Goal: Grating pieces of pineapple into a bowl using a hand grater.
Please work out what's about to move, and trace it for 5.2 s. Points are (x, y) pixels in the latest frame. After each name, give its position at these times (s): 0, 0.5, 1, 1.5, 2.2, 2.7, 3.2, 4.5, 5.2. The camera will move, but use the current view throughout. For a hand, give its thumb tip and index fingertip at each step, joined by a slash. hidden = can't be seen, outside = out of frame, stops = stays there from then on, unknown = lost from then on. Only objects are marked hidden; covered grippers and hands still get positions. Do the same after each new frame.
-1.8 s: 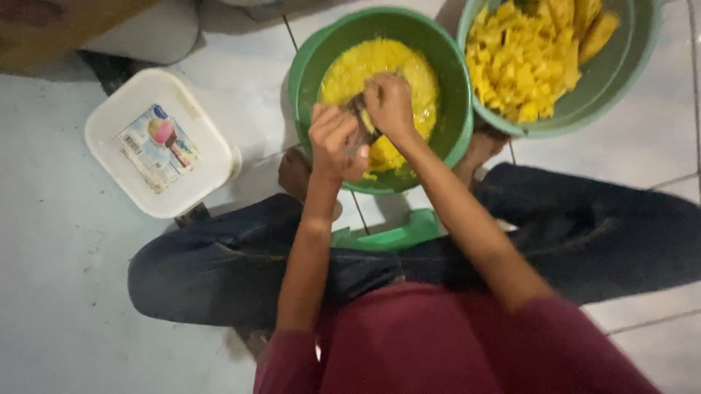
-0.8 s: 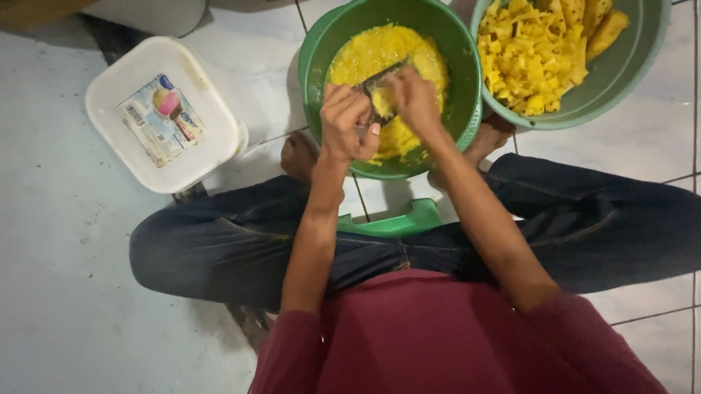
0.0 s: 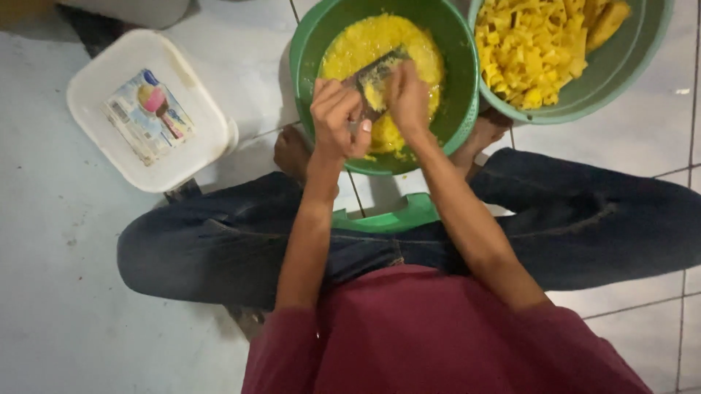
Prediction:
left hand: (366, 119)/(349, 125) (362, 121)/(345, 126) (371, 121)/(354, 125) (358, 122)/(342, 125) (365, 120)/(347, 125) (350, 119)/(335, 126) (357, 119)/(339, 124) stops
right hand: (396, 70)/(397, 82) (378, 80)/(384, 89) (382, 82)/(395, 93) (397, 66)/(403, 70) (421, 62)/(419, 72) (410, 59)/(418, 68) (396, 58)/(404, 60) (382, 78)/(378, 78) (394, 57)/(401, 60)

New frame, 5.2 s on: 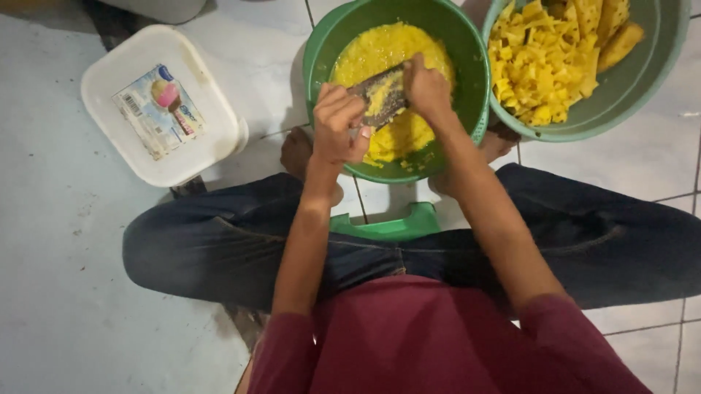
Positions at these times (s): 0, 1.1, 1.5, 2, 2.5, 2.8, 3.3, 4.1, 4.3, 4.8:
small pineapple piece: hidden hidden (414, 91) (399, 89) hidden hidden hidden hidden hidden hidden
left hand: (367, 126)/(350, 130) (373, 125)/(359, 126) (372, 123)/(355, 126) (376, 128)/(361, 129) (382, 132)/(361, 128) (380, 132)/(362, 128) (379, 130)/(359, 129) (371, 134)/(354, 130) (373, 131)/(355, 127) (373, 126)/(353, 125)
right hand: (404, 64)/(411, 67) (394, 72)/(397, 74) (418, 79)/(415, 79) (400, 85)/(399, 80) (414, 81)/(409, 72) (409, 84)/(403, 76) (420, 85)/(416, 81) (411, 81)/(406, 77) (389, 95)/(383, 88) (380, 94)/(379, 91)

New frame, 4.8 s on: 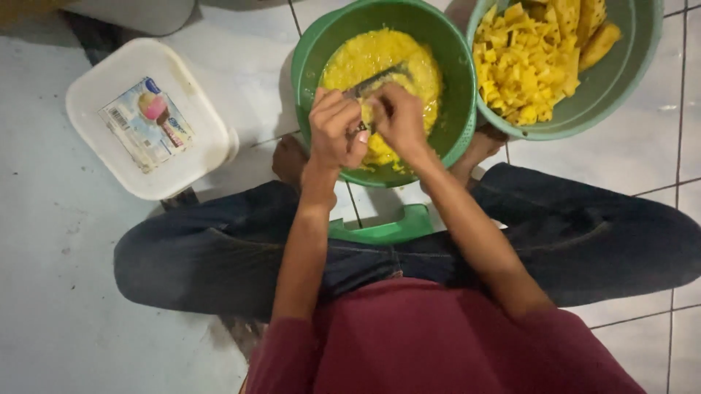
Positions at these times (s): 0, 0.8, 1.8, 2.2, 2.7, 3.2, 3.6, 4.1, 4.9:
metal hand grater: (371, 92) (374, 97) (379, 101) stops
small pineapple piece: hidden hidden (405, 88) (400, 83) (399, 96) (399, 93) (417, 97) hidden hidden
right hand: (373, 100)/(371, 98) (387, 94)/(381, 94) (413, 98)/(402, 77) (401, 80)/(397, 71) (401, 91)/(400, 88) (400, 88)/(397, 85) (421, 93)/(417, 89) (401, 90)/(398, 84) (409, 97)/(403, 86)

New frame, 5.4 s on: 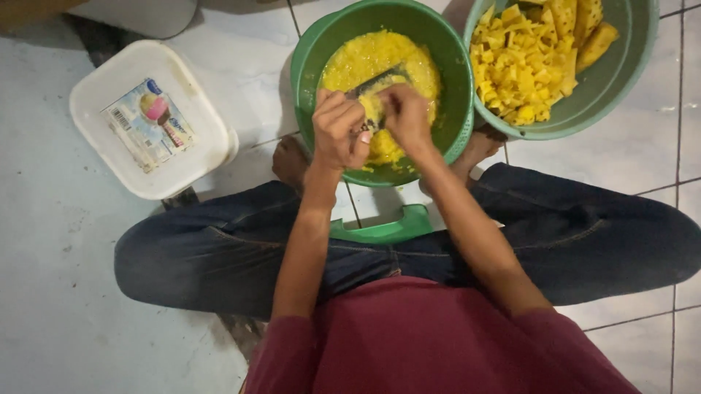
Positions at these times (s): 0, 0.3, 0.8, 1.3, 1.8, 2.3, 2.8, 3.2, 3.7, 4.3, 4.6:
right hand: (386, 99)/(381, 95) (414, 101)/(414, 92) (394, 96)/(394, 91) (378, 103)/(373, 100) (402, 90)/(402, 93) (401, 93)/(402, 91) (367, 102)/(368, 101) (371, 101)/(372, 100) (404, 99)/(405, 96) (538, 86)/(533, 84) (553, 89)/(562, 74)

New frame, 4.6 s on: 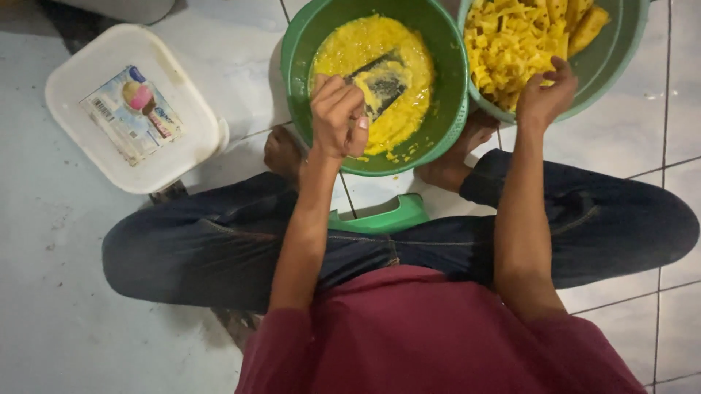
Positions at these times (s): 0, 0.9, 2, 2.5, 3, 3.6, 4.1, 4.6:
metal hand grater: (379, 84) (391, 69) (385, 77) (380, 85) (376, 81) (378, 80) (375, 86) (376, 76)
long pineapple wedge: (588, 28) (594, 19) (556, 81) (438, 55) (413, 73) (378, 99) (412, 70) (372, 103)
left hand: (365, 117)/(351, 121) (369, 105)/(349, 114) (370, 101)/(353, 111) (366, 107)/(360, 113) (367, 109)/(356, 114) (360, 104)/(355, 112) (358, 111)/(353, 116) (352, 102)/(351, 108)
right hand: (547, 74)/(557, 59) (582, 51)/(588, 30) (546, 85)/(568, 80) (435, 66)/(441, 28) (419, 77)/(420, 59) (393, 105)/(388, 85) (425, 85)/(422, 59) (390, 107)/(383, 89)

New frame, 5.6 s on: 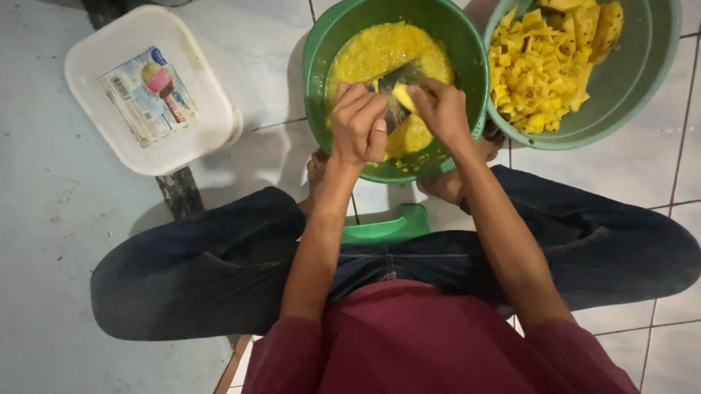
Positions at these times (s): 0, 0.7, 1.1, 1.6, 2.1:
long pineapple wedge: (404, 96) (419, 91) (416, 89) (398, 101) (400, 100)
right hand: (413, 93)/(413, 86) (428, 84)/(427, 79) (427, 82)/(426, 75) (407, 100)/(404, 87) (406, 101)/(409, 90)

